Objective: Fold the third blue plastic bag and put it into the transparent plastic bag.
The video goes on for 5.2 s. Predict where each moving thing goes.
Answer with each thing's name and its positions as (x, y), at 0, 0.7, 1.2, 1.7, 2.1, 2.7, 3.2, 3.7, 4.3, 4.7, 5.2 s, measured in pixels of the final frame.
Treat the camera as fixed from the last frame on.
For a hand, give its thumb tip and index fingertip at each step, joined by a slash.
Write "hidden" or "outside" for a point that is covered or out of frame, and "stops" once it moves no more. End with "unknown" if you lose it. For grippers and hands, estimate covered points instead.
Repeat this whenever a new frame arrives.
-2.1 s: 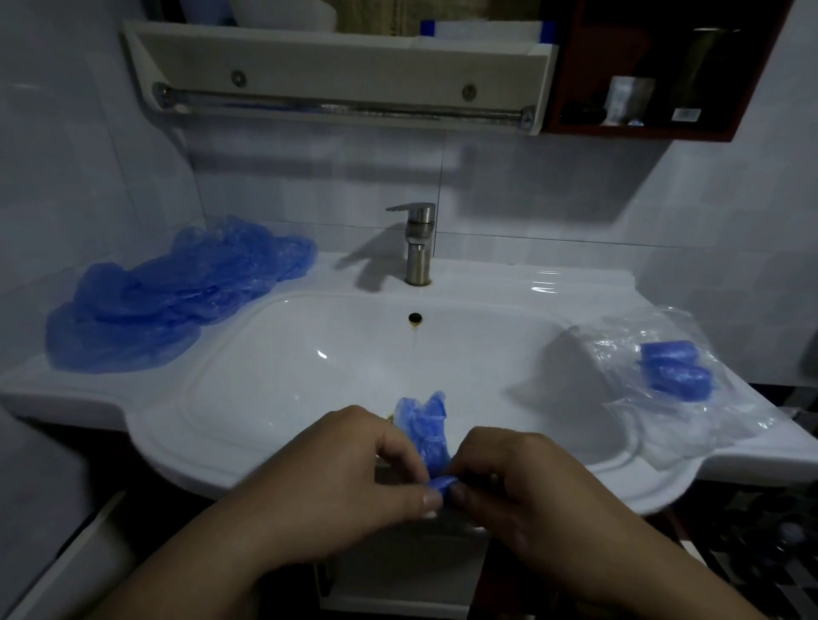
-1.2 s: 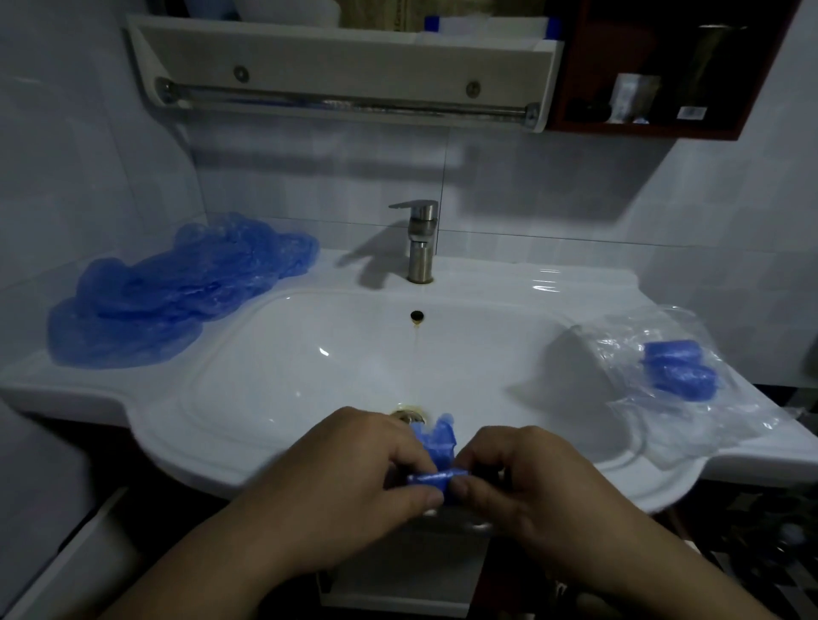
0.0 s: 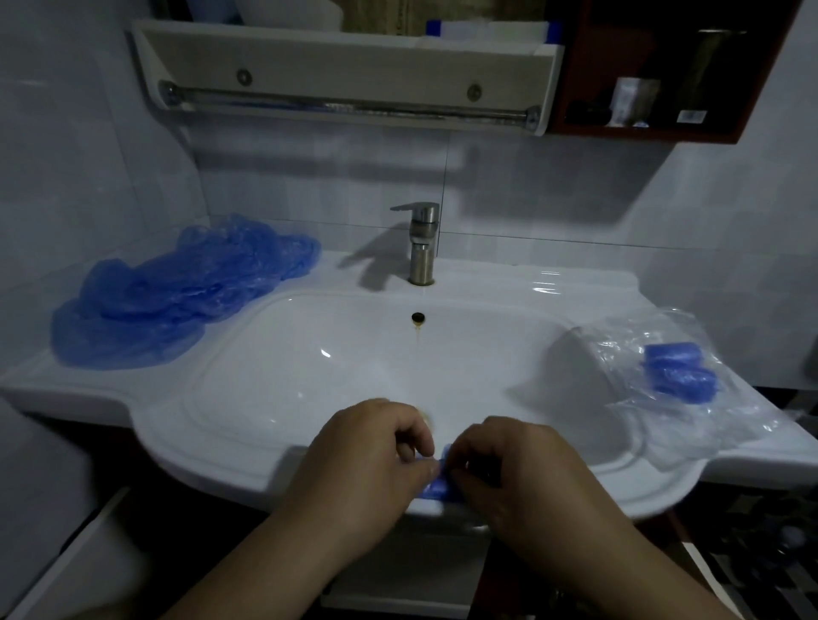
folded blue plastic bag: (438, 483) (434, 469) (455, 443) (729, 312) (687, 347) (579, 322) (473, 365) (435, 383) (441, 399) (451, 387) (431, 407)
small clear zip bag with blue contents: (677, 368) (677, 368) (677, 368) (677, 368) (676, 368) (518, 327) (414, 406) (417, 425) (420, 417) (440, 411) (422, 411)
left hand: (444, 453)/(433, 458) (451, 456)/(446, 447) (462, 442)/(460, 443) (591, 359)/(595, 352) (654, 339)/(648, 352) (484, 303)/(500, 301) (411, 380)/(416, 382) (442, 397)/(456, 373) (436, 372)/(453, 374) (433, 369)/(442, 360) (431, 364)/(436, 364)
right hand: (444, 469)/(441, 467) (436, 450)/(436, 442) (459, 441)/(465, 441) (747, 317)/(748, 314) (713, 354)/(708, 353) (580, 327)/(594, 323) (480, 368)/(483, 362) (453, 388)/(445, 379) (448, 413)/(444, 402) (480, 378)/(480, 375) (446, 415)/(455, 418)

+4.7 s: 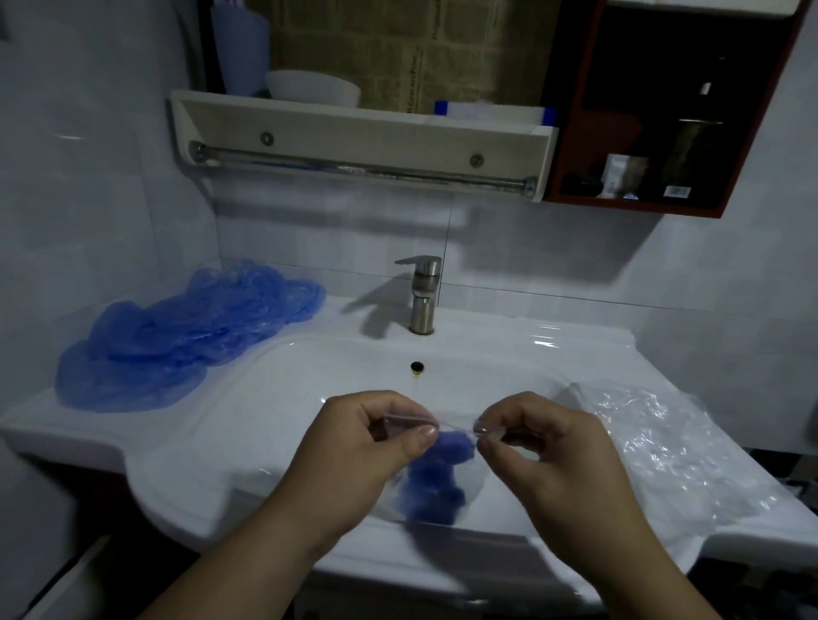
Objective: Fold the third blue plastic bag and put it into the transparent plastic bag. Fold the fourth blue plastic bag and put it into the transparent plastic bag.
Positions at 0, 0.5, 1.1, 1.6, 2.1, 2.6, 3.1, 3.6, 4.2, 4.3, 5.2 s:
folded blue plastic bag: (446, 449) (426, 469) (461, 458) (446, 477) (444, 478) (440, 453) (423, 416) (491, 371) (518, 329) stops
small clear zip bag with blue contents: (435, 474) (417, 473) (444, 472) (440, 481) (437, 487) (426, 465) (419, 443) (493, 389) (513, 336) stops
left hand: (430, 429)/(438, 421) (428, 424)/(433, 426) (408, 410)/(416, 410) (439, 426)/(443, 438) (446, 432)/(447, 445) (395, 401)/(401, 407) (359, 377)/(372, 381) (348, 358)/(345, 343) (323, 365)/(316, 345) (313, 372)/(305, 351) (203, 306)/(207, 300)
right hand: (475, 441)/(475, 439) (441, 478)/(450, 482) (486, 436)/(489, 438) (447, 447)/(447, 446) (446, 447)/(448, 453) (491, 441)/(489, 442) (438, 492)/(442, 456) (516, 389)/(505, 396) (502, 371)/(499, 381) (488, 385)/(483, 393) (419, 426)/(414, 433)

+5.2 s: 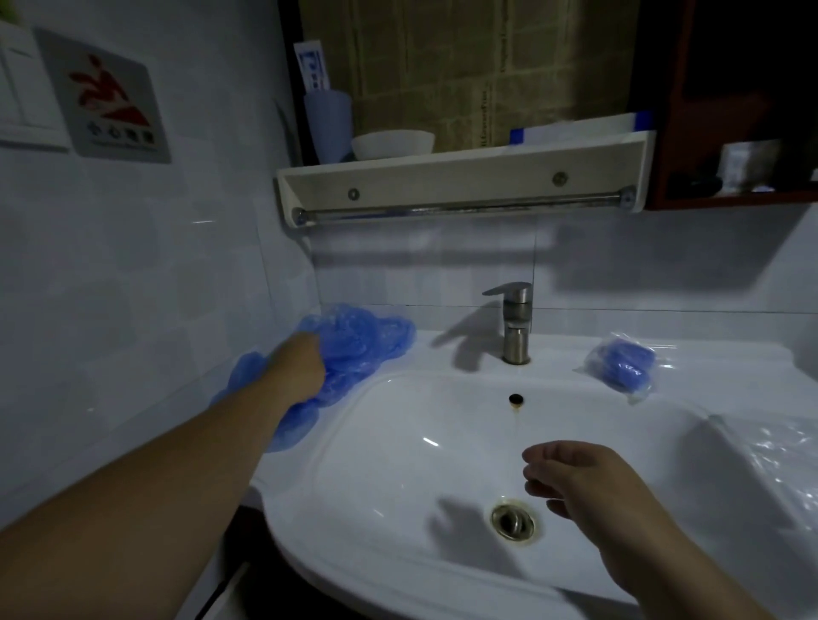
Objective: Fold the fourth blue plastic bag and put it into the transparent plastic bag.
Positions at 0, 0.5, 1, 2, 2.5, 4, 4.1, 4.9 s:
thin blue plastic bag: (326, 355) (441, 321) (571, 453) (559, 529) (505, 483) outside outside (574, 589)
left hand: (312, 353)/(314, 346) (411, 324)/(407, 295) (483, 504)/(490, 440) (472, 466)/(487, 456) (562, 531)/(578, 502) outside/(536, 595) outside/(533, 611) (484, 544)/(476, 530)
right hand: (531, 472)/(526, 479) (529, 444)/(524, 437) (588, 468)/(572, 449) (619, 461)/(589, 424) (545, 522)/(525, 485) unknown

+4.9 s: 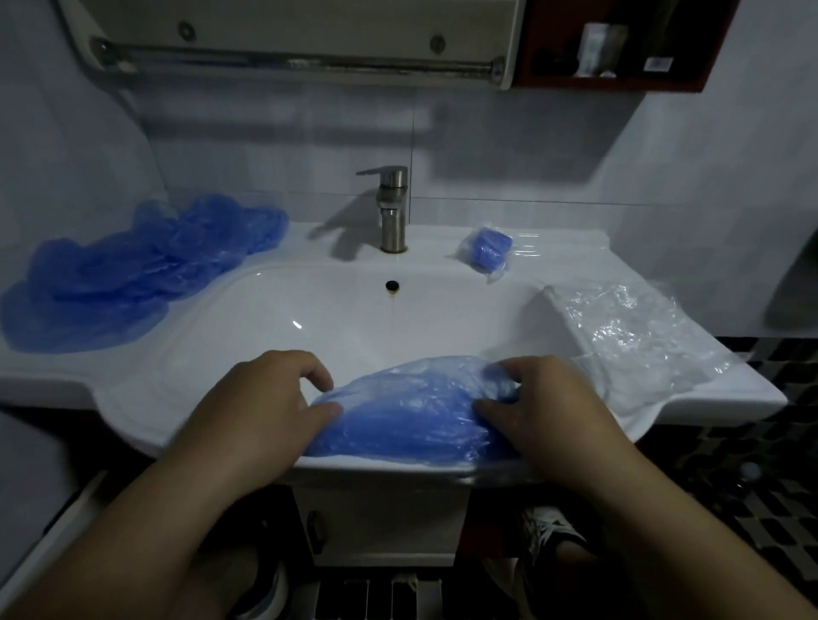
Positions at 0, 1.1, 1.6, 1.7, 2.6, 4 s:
thin blue plastic bag: (415, 414) (437, 420) (434, 372) (438, 366) (426, 421) (473, 405)
left hand: (343, 397)/(336, 386) (375, 477)/(394, 420) (313, 347)/(341, 331) (313, 339)/(336, 320) (335, 463)/(366, 413) (392, 460)/(413, 434)
right hand: (473, 394)/(485, 383) (511, 442)/(477, 411) (475, 391)/(481, 384) (482, 375)/(491, 384) (479, 416)/(494, 416) (364, 430)/(356, 392)

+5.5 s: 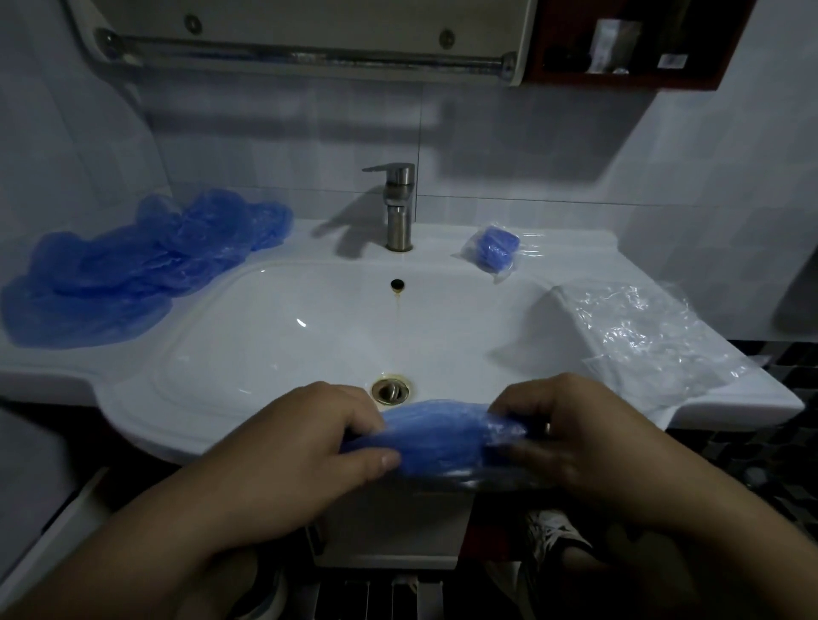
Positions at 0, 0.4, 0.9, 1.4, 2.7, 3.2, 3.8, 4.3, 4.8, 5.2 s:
thin blue plastic bag: (437, 440) (430, 427) (389, 438) (402, 436) (391, 441) (379, 430) (417, 444) (432, 436) (426, 456) (417, 411)
left hand: (407, 450)/(375, 465) (383, 410)/(376, 406) (385, 423)/(379, 379) (394, 429)/(402, 403) (385, 398)/(388, 408) (314, 384)/(328, 382) (416, 461)/(440, 450) (454, 457)/(440, 463) (419, 441)/(419, 437) (438, 437)/(431, 453)
right hand: (485, 439)/(497, 451) (478, 415)/(463, 375) (391, 474)/(389, 393) (418, 482)/(410, 384) (388, 484)/(377, 424) (450, 429)/(421, 408) (465, 431)/(442, 419) (432, 457)/(447, 478) (426, 497)/(426, 456) (430, 434)/(445, 454)

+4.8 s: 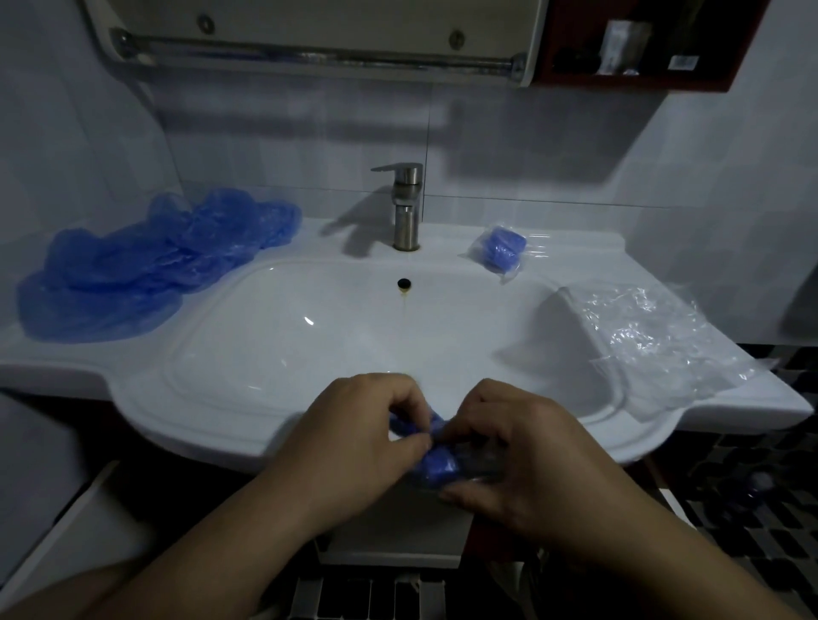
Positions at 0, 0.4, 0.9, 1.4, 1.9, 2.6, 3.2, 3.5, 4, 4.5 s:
thin blue plastic bag: (435, 454) (425, 409) (432, 415) (421, 426) (429, 426) (413, 427) (422, 433) (427, 435) (422, 430) (450, 404)
left hand: (427, 438)/(427, 435) (447, 435)/(440, 451) (433, 448)/(441, 443) (422, 434)/(414, 433) (435, 474)/(443, 464) (439, 468)/(428, 430) (420, 416)/(411, 404) (429, 432)/(418, 433) (428, 414)/(409, 431) (457, 404)/(458, 407)
right hand: (434, 494)/(434, 453) (439, 432)/(453, 452) (434, 472)/(430, 448) (437, 427)/(442, 429) (437, 453)/(436, 455) (413, 476)/(428, 438) (434, 426)/(437, 424) (418, 462)/(426, 437) (424, 404)/(414, 409) (454, 406)/(466, 411)

